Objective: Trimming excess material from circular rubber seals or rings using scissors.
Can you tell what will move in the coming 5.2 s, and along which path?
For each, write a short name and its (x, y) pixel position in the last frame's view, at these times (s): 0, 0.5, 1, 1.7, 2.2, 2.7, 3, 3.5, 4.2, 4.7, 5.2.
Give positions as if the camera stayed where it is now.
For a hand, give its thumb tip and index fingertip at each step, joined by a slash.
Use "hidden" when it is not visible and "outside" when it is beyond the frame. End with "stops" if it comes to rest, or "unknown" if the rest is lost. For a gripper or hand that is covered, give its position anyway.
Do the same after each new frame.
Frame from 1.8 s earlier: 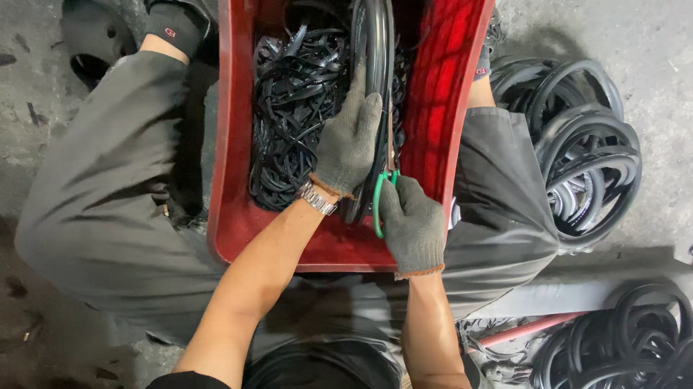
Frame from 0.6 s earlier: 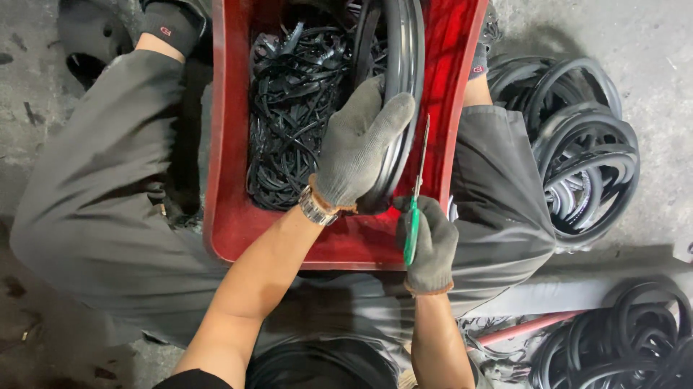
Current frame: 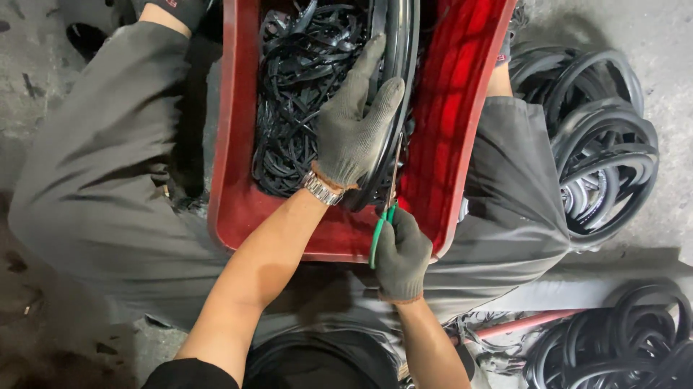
black rubber ring: (388, 92) (376, 90) (370, 93) (376, 89) (387, 88) (382, 94) (402, 96) (344, 90) (352, 136) (396, 79) (449, 71)
green-handled scissors: (390, 203) (376, 201) (373, 192) (389, 167) (403, 160) (409, 165) (439, 138) (375, 143) (373, 206) stops
left hand: (395, 83)/(371, 36) (374, 73)/(355, 36) (364, 71)/(349, 27) (373, 78)/(357, 32) (387, 84)/(376, 35) (385, 90)/(370, 47) (404, 106)/(392, 63) (314, 77)/(320, 52) (338, 246)/(300, 130) (245, 139)/(201, 110) (281, 48)/(245, 16)
right hand: (384, 221)/(388, 211) (372, 221)/(380, 207) (370, 211)/(378, 204) (384, 184)/(394, 188) (397, 173)/(401, 170) (396, 172)/(399, 177) (422, 136)/(421, 139) (370, 153)/(386, 154) (395, 120)/(409, 107) (518, 144)/(523, 113) (566, 145)/(570, 123)

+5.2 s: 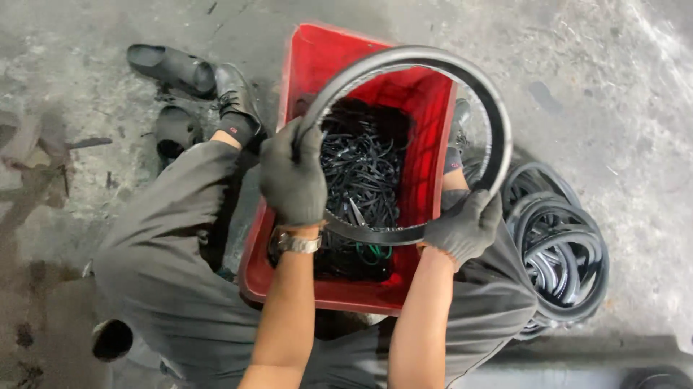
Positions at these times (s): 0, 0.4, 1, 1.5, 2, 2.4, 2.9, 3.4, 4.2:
black rubber ring: (403, 146) (435, 118) (405, 189) (351, 176) (359, 152) (386, 159) (385, 150) (379, 157) (378, 161)
left hand: (315, 129)/(299, 118) (350, 144)/(363, 155) (263, 144)/(280, 203) (238, 156)/(279, 173) (326, 170)/(351, 184) (371, 192)/(382, 194) (362, 187)/(376, 194) (359, 188)/(378, 200) (358, 192)/(374, 202)
right hand: (489, 192)/(492, 183) (471, 181)/(444, 176) (516, 203)/(482, 239) (455, 176)/(427, 184) (417, 172)/(412, 160) (409, 169)/(402, 175) (374, 161)/(393, 178) (456, 123)/(446, 145) (395, 127)/(394, 136)

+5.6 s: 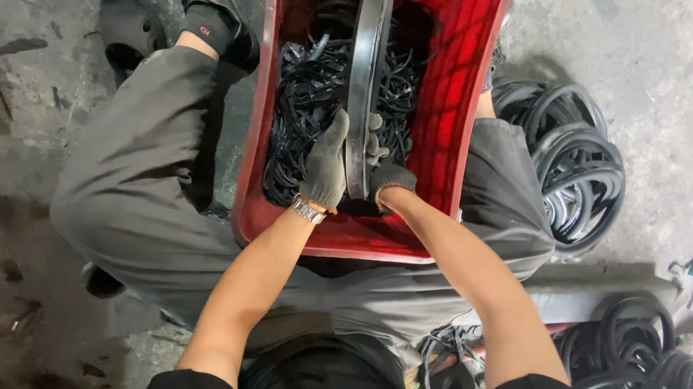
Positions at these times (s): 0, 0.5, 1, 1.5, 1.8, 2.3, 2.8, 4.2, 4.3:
black rubber ring: (366, 92) (362, 101) (383, 106) (396, 111) (401, 114) stops
green-handled scissors: hidden (382, 174) (429, 181) (434, 207) (425, 215) (409, 223) (402, 212) (407, 203) (409, 201)
left hand: (339, 113)/(377, 123) (339, 116)/(382, 125) (356, 138)/(397, 160) (383, 104)/(418, 125) (385, 119)/(415, 131) (385, 123)/(412, 134) (378, 118)/(405, 132) (384, 124)/(413, 143) (385, 124)/(414, 144)
right hand: (375, 174)/(381, 172) (392, 177)/(397, 181) (422, 211)/(437, 213) (430, 230)/(439, 216) (424, 227)/(434, 218) (406, 233)/(422, 223) (397, 222)/(410, 220) (399, 216)/(418, 216) (400, 211)/(418, 210)

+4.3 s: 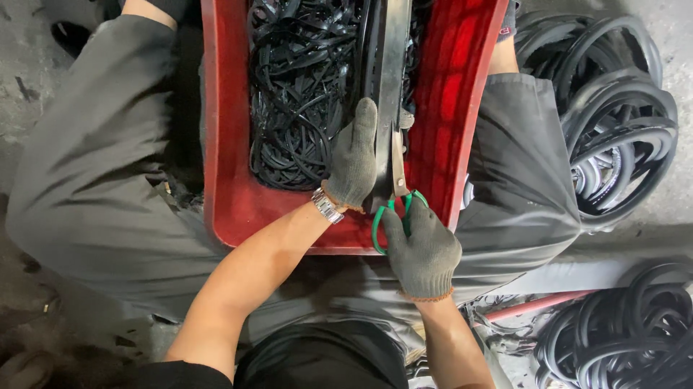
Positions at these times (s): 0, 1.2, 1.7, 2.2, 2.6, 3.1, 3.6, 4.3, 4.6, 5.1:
black rubber ring: (384, 92) (388, 98) (398, 92) (389, 77) (386, 80) (384, 83) stops
green-handled scissors: (400, 189) (432, 155) (413, 200) (394, 190) (390, 183) (393, 176) (402, 161) (396, 174) (400, 170) (405, 156)
left hand: (364, 105)/(404, 123) (371, 116)/(409, 128) (398, 35)/(432, 35) (376, 66)/(415, 53) (373, 66)/(410, 54) (369, 70)/(407, 60) (373, 76)/(409, 68) (374, 86)/(406, 86) (378, 90)/(406, 87) (376, 90)/(399, 83)
right hand: (386, 209)/(408, 206) (429, 177)/(434, 170) (412, 222)/(419, 207) (376, 209)/(399, 201) (376, 201)/(398, 191) (380, 196)/(396, 194) (388, 183)/(405, 186) (383, 195)/(402, 197) (387, 192)/(405, 193) (394, 177)/(410, 180)

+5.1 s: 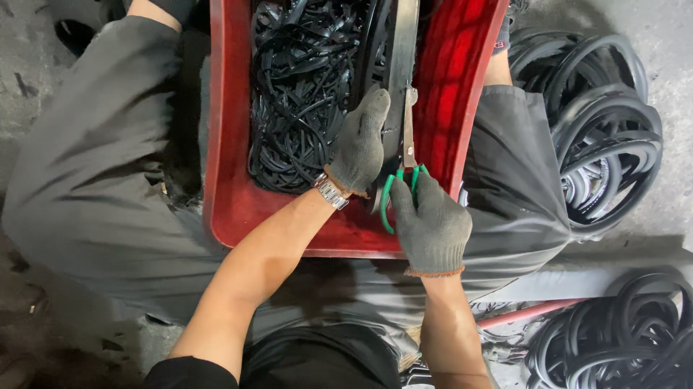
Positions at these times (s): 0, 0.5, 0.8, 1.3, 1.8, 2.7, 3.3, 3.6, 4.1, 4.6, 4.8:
black rubber ring: (392, 92) (395, 94) (368, 94) (393, 88) (393, 81) (383, 82) (384, 82) (383, 81) (385, 79) stops
green-handled scissors: (407, 160) (418, 181) (390, 198) (398, 211) (398, 210) (391, 193) (391, 187) (392, 183) (394, 178) (395, 170) (397, 168)
left hand: (381, 96)/(402, 90) (382, 95)/(409, 104) outside/(400, 26) (381, 18)/(431, 24) (382, 35)/(429, 24) (368, 49)/(407, 46) (367, 51)/(407, 52) (368, 53)/(405, 56) (369, 54)/(408, 56) (370, 58)/(407, 60) (371, 58)/(410, 62)
right hand: (397, 180)/(411, 183) (423, 197)/(405, 196) (393, 223)/(396, 209) (397, 232)/(403, 220) (397, 235)/(404, 230) (377, 212)/(395, 214) (377, 206)/(398, 211) (379, 202)/(400, 204) (380, 197)/(404, 206) (383, 191)/(403, 199) (384, 190)/(403, 196)

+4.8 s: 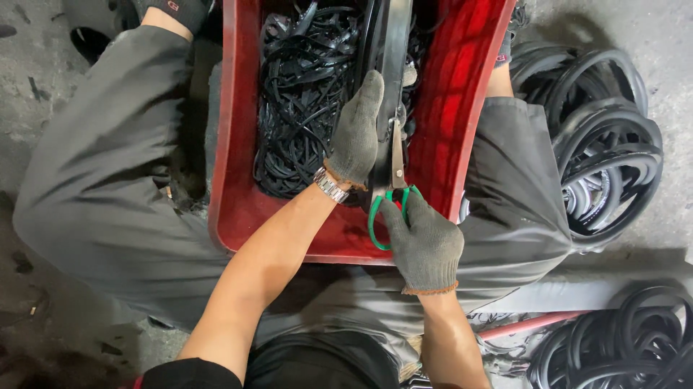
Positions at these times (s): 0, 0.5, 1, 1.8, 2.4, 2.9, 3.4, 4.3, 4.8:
black rubber ring: (384, 92) (384, 94) (386, 95) (399, 104) (383, 112) (394, 116) (374, 118) (379, 122) (378, 115)
green-handled scissors: (396, 180) (398, 174) (404, 161) (444, 122) (434, 166) (416, 190) (395, 199) (406, 189) (403, 199)
left hand: (370, 75)/(409, 78) (371, 77)/(408, 78) (377, 88)/(408, 89) (413, 124)/(425, 134) (371, 88)/(408, 127) (391, 92)/(405, 80) (395, 4)/(374, 39) (322, 29)/outside (373, 41)/(400, 54)
right hand: (383, 201)/(403, 208) (385, 196)/(401, 197) (393, 182)/(405, 189) (438, 137)/(445, 155) (452, 176)/(411, 189) (416, 205)/(407, 202) (399, 205)/(386, 215) (382, 214)/(389, 196) (386, 229)/(386, 206)

